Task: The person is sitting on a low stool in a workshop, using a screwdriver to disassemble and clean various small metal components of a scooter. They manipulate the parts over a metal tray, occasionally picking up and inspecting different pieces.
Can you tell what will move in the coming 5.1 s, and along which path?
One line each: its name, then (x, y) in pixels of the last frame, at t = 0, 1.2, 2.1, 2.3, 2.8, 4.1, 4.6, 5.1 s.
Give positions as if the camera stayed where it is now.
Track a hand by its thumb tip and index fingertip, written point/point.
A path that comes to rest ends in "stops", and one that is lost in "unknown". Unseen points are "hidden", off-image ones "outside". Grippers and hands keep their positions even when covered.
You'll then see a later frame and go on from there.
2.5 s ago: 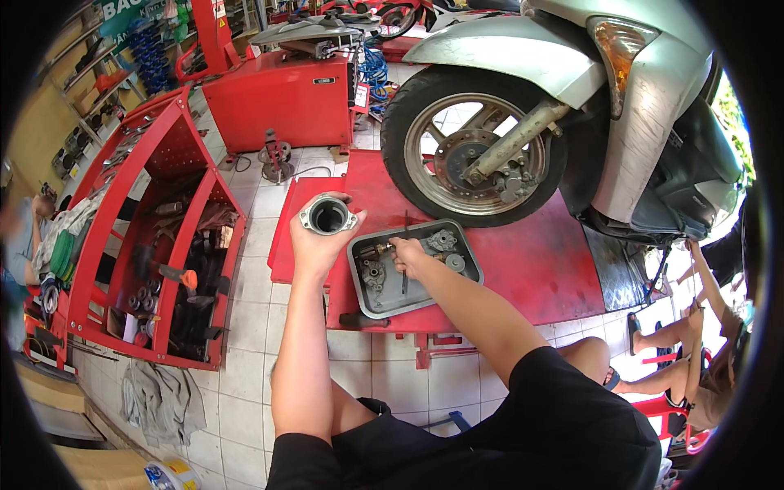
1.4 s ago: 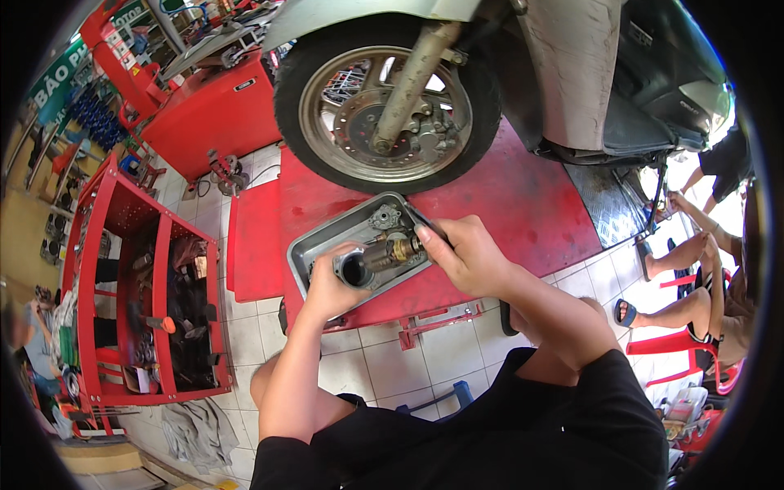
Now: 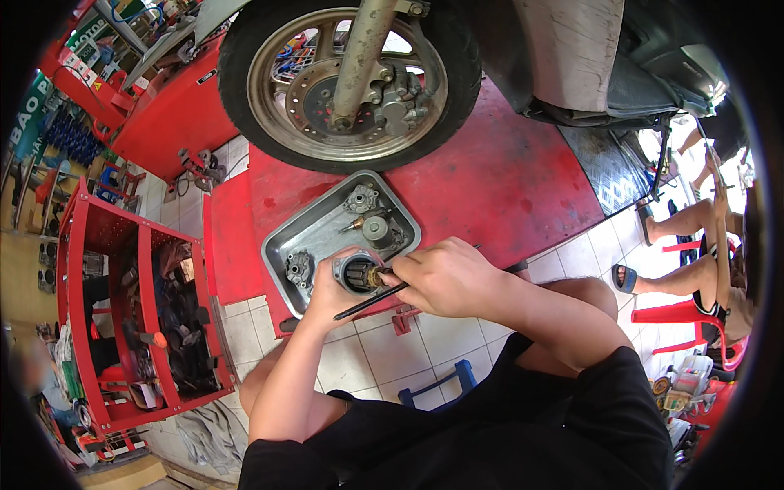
cylindrical metal motor housing: (358, 273) (372, 290) (359, 286) (361, 279) (270, 253) (288, 263) (379, 281) (382, 282)
motor armature with shaft: (370, 277) (379, 292) hidden hidden (234, 241) (264, 237) (384, 273) (394, 273)
cast metal motor end cap: (299, 268) (299, 268) (299, 268) (299, 268) (299, 268) (387, 210) (418, 228) (398, 254)
long black screwdriver shaft: (390, 293) (396, 303) (373, 301) (375, 280) (424, 237) (419, 217) (450, 235) (441, 241)
left hand: (390, 291)/(377, 266) (392, 302)/(386, 277) (383, 298)/(379, 276) (392, 292)/(382, 269) (265, 232)/(257, 226) (291, 251)/(293, 236) (402, 301)/(383, 257) (409, 298)/(391, 260)
right hand: (397, 294)/(406, 274) (391, 310)/(403, 291) (378, 310)/(385, 293) (373, 292)/(387, 278) (413, 245)/(427, 243) (412, 188)/(400, 201) (455, 213)/(439, 221) (422, 265)/(412, 238)

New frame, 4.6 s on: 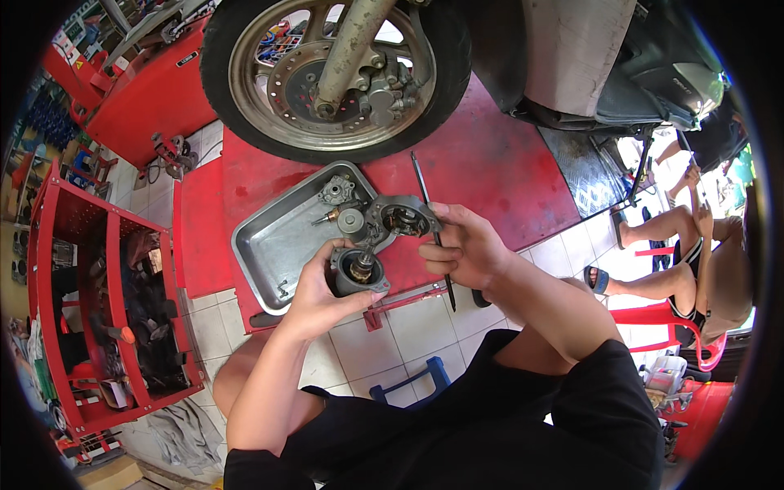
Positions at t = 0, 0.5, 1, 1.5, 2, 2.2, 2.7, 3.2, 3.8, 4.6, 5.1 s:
cylindrical metal motor housing: (358, 274) (360, 276) (354, 278) (355, 277) (353, 287) (352, 285) (353, 286) (355, 284) (353, 274) (383, 313) (373, 350)
cast metal motor end cap: (403, 219) (380, 246) (373, 252) (374, 260) (373, 274) (370, 272) (370, 274) (371, 272) (349, 245) (387, 281) (370, 315)
long black screwdriver shaft: (434, 229) (424, 234) (416, 226) (414, 239) (416, 255) (417, 253) (416, 252) (417, 250) (420, 275) (445, 279) (425, 327)
left hand: (382, 295)/(361, 250) (389, 293)/(370, 253) (380, 293)/(360, 255) (378, 291)/(355, 249) (379, 303)/(360, 255) (375, 300)/(355, 254) (377, 301)/(355, 253) (377, 300)/(358, 255) (371, 273)/(361, 255) (388, 318)/(407, 286) (332, 254)/(413, 237)
right hand: (439, 206)/(422, 214) (404, 259)/(393, 230) (396, 282)/(390, 232) (392, 297)/(387, 244) (400, 311)/(385, 259) (397, 310)/(384, 258) (398, 311)/(384, 258) (400, 309)/(385, 258) (399, 271)/(396, 242) (408, 298)/(436, 287) (391, 331)/(414, 308)

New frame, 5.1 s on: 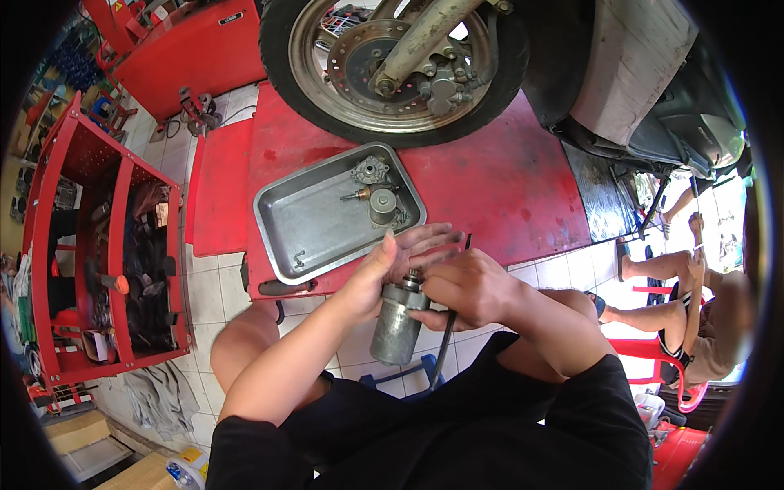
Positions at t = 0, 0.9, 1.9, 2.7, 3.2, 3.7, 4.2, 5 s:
cylindrical metal motor housing: (396, 331) (351, 225) (187, 198) (305, 221) (352, 240) (384, 279) (406, 293) (410, 282)
cast metal motor end cap: (408, 290) (347, 251) (214, 213) (321, 246) (376, 261) (382, 238) (393, 252) (389, 252)
long black screwdriver shaft: (451, 314) (451, 220) (316, 230) (419, 212) (465, 227) (451, 248) (447, 234) (435, 240)
small metal screw: hidden hidden hidden (380, 235) (425, 251) (419, 261) (410, 255) (395, 257)
left hand: (380, 224)/(448, 226) (314, 199)/(347, 199) (181, 191)/(188, 182) (281, 191)/(310, 193) (345, 208)/(378, 217) (343, 211)/(404, 234) (353, 227)/(405, 240) (370, 251)/(390, 241)
right hand: (417, 313)/(442, 293) (442, 228)/(451, 217) (322, 248)/(315, 237) (389, 246)/(390, 224) (431, 256)/(433, 235) (431, 271)/(430, 245) (415, 268)/(419, 251) (401, 269)/(408, 253)

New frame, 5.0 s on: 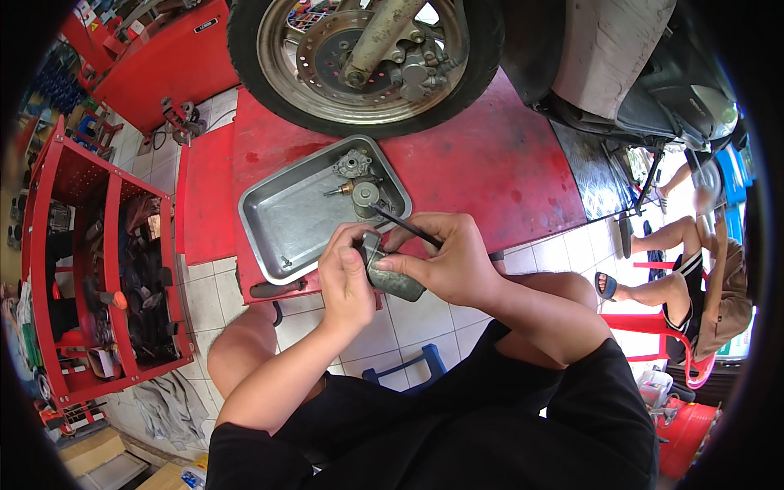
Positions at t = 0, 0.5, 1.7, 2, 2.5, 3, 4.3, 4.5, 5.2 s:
long black screwdriver shaft: (416, 230) (398, 236) (474, 250) (473, 252) (469, 271) (471, 272) (457, 287) (453, 278) (446, 227)
small metal screw: (376, 251) hidden (378, 244) (379, 247) hidden hidden hidden hidden (368, 229)
left hand: (349, 248)/(372, 235) (327, 230)/(370, 230) (343, 227)/(389, 236) (343, 226)/(390, 236) (345, 227)/(389, 235) (343, 226)/(388, 235) (343, 228)/(385, 233) (350, 227)/(393, 237) (333, 217)/(381, 228)
right hand: (384, 263)/(390, 246) (381, 247)/(392, 229) (459, 248)/(446, 250) (454, 252)/(442, 254) (447, 274)/(439, 265) (458, 274)/(437, 264) (438, 281)/(436, 272) (433, 276)/(435, 264) (437, 239)/(436, 227)

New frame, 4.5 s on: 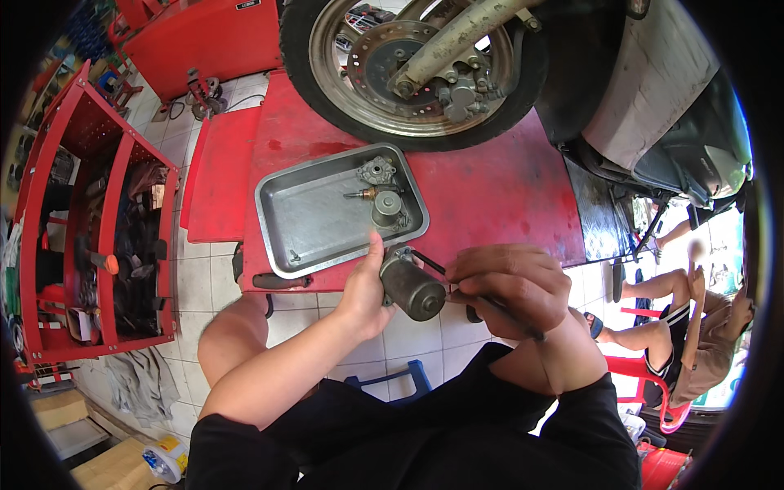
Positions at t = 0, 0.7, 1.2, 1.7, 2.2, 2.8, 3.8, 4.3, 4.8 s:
cylindrical metal motor housing: (413, 290) (406, 279) (402, 272) (372, 263) (367, 253) (391, 261) stops
cast metal motor end cap: (396, 258) (388, 246) (379, 242) (351, 236) (351, 226) (367, 231) stops
long black screwdriver shaft: (480, 294) (469, 246) (473, 258) (469, 248) (455, 247) (459, 247) (456, 255) stops
left hand: (370, 232)/(409, 248) (356, 219)/(399, 238) (351, 219)/(390, 236) (332, 216)/(362, 225) (324, 207)/(355, 216) (340, 209)/(378, 227) (344, 212)/(374, 242) stops
right hand: (460, 290)/(468, 279) (459, 256)/(460, 245) (470, 262)/(473, 255) (450, 267)/(445, 249) (433, 265)/(435, 244) (454, 251)/(445, 236) (459, 262)/(452, 245) (459, 265)/(449, 246) (466, 267)/(452, 243)

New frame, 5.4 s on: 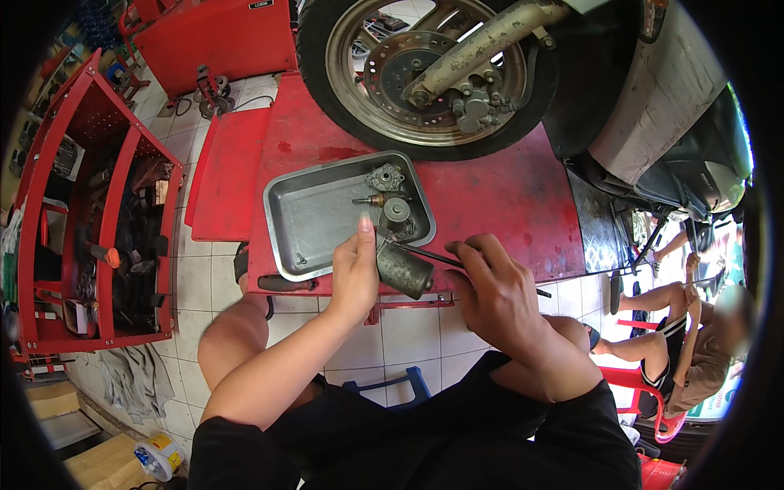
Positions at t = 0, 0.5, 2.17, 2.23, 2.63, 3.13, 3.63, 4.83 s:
cylindrical metal motor housing: (404, 271) (403, 270) (407, 284) (406, 284) (406, 283) (412, 286) (411, 287) (365, 269)
cast metal motor end cap: (382, 241) (380, 238) (398, 252) (396, 252) (394, 256) (400, 257) (399, 257) (361, 241)
long black screwdriver shaft: (467, 266) (467, 264) (484, 280) (483, 275) (479, 275) (481, 270) (485, 278) (451, 302)
small metal screw: (390, 241) (387, 240) (396, 251) (397, 251) (400, 255) (404, 256) (407, 258) hidden
left hand: (360, 218)/(389, 244) (357, 217)/(385, 245) (377, 222)/(403, 243) (377, 223)/(403, 243) (374, 228)/(402, 248) (382, 229)/(407, 250) (379, 229)/(410, 255) (346, 215)/(378, 238)
right hand: (471, 272)/(459, 249) (472, 272)/(458, 246) (482, 291)/(482, 273) (481, 283)/(483, 260) (470, 279)/(461, 251) (453, 275)/(455, 250) (451, 280)/(451, 267) (436, 277)/(432, 271)

